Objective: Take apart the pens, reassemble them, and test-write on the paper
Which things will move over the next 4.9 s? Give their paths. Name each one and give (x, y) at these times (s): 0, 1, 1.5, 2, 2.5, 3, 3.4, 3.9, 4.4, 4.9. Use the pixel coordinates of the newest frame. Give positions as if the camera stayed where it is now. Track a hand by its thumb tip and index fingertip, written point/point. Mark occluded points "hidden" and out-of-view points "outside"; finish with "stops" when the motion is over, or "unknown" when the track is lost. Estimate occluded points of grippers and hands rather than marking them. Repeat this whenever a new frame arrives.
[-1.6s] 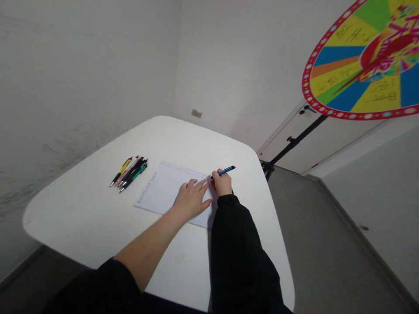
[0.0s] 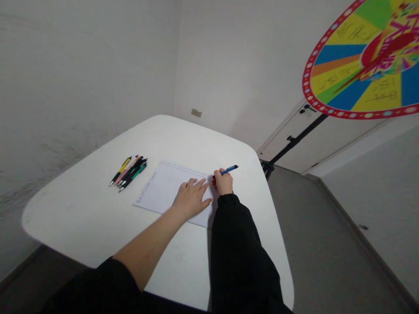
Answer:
blue pen: (225, 171) (225, 171) (224, 171) (225, 171) (227, 172) (224, 171) (224, 171) (229, 171) (239, 163) (250, 167)
right hand: (216, 172)/(215, 177) (216, 173)/(215, 177) (215, 173)/(215, 177) (216, 173)/(215, 177) (218, 173)/(216, 177) (216, 173)/(215, 177) (216, 173)/(215, 177) (219, 171)/(218, 177) (230, 159)/(242, 154) (240, 165)/(259, 156)

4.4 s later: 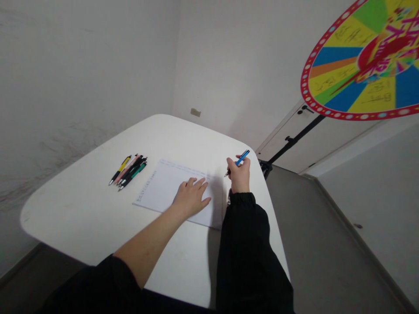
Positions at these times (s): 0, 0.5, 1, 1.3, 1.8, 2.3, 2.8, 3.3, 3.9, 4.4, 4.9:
blue pen: (238, 162) (249, 166) (248, 166) (247, 167) (242, 196) (234, 200) (230, 204) stops
pink pen: (126, 169) (126, 169) (126, 169) (126, 169) (126, 169) (126, 169) (126, 169) (126, 169) (126, 169) (124, 168) (113, 171)
left hand: (210, 198)/(209, 184) (209, 199)/(209, 185) (209, 198)/(208, 185) (209, 198)/(209, 185) (209, 198)/(208, 184) (206, 197)/(207, 188) (203, 194)/(205, 192) (184, 180)/(191, 178) (120, 175)/(113, 178) (128, 177)/(115, 182) (118, 176)/(107, 180)
right hand: (229, 159)/(241, 154) (239, 164)/(258, 156) (238, 164)/(256, 155) (239, 164)/(255, 155) (238, 191)/(244, 185) (233, 196)/(236, 190) (232, 207)/(232, 201) (233, 216)/(232, 208) (237, 217)/(234, 210) stops

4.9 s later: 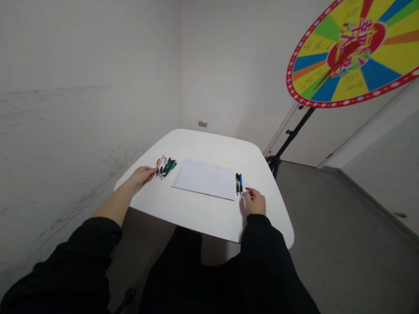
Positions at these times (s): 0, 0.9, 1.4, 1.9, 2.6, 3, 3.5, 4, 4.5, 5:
pink pen: (157, 167) (212, 188) (211, 193) (203, 199) (189, 184) (186, 185) stops
left hand: (161, 170)/(155, 173) (202, 199)/(198, 201) (204, 201)/(202, 208) (206, 203)/(201, 201) (194, 187)/(191, 182) (195, 188)/(191, 186) (195, 188)/(192, 188) (194, 189)/(192, 189) (194, 187)/(189, 182) (186, 182)/(174, 170)
right hand: (247, 192)/(244, 189) (211, 186)/(223, 175) (211, 188)/(217, 177) (204, 191)/(207, 179) (202, 189)/(198, 197) (201, 191)/(199, 198) (201, 193)/(201, 200) (202, 195)/(200, 200) (201, 195)/(199, 200) (198, 195)/(196, 200)

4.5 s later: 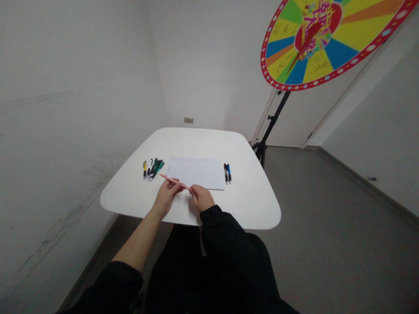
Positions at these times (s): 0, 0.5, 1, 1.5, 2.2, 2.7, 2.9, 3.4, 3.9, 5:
left hand: (181, 183)/(177, 180) (173, 180)/(160, 170) (175, 180)/(172, 180) stops
right hand: (191, 190)/(189, 195) (188, 191)/(186, 196) (189, 195)/(187, 200) (189, 193)/(187, 195) (188, 190)/(187, 187) (187, 191)/(188, 187) (189, 189)/(188, 191) (190, 190)/(191, 190) stops

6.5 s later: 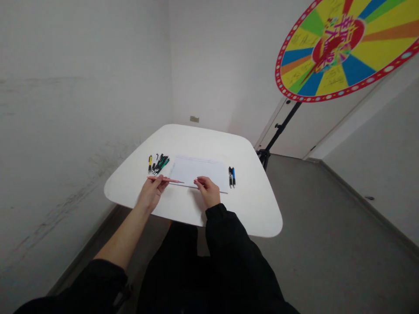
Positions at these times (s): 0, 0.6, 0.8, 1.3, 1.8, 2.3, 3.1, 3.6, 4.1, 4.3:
small pink pen tip cone: (196, 181) (187, 170) (185, 170) (185, 171) (185, 170) stops
right hand: (196, 181)/(196, 179) (183, 170)/(183, 170) (181, 171)/(181, 171) (182, 171)/(182, 171) (183, 171)/(183, 170) (184, 170)/(184, 170) (182, 171)/(185, 170) (185, 169)/(185, 170) (195, 167)/(192, 167) (195, 166)/(192, 166)

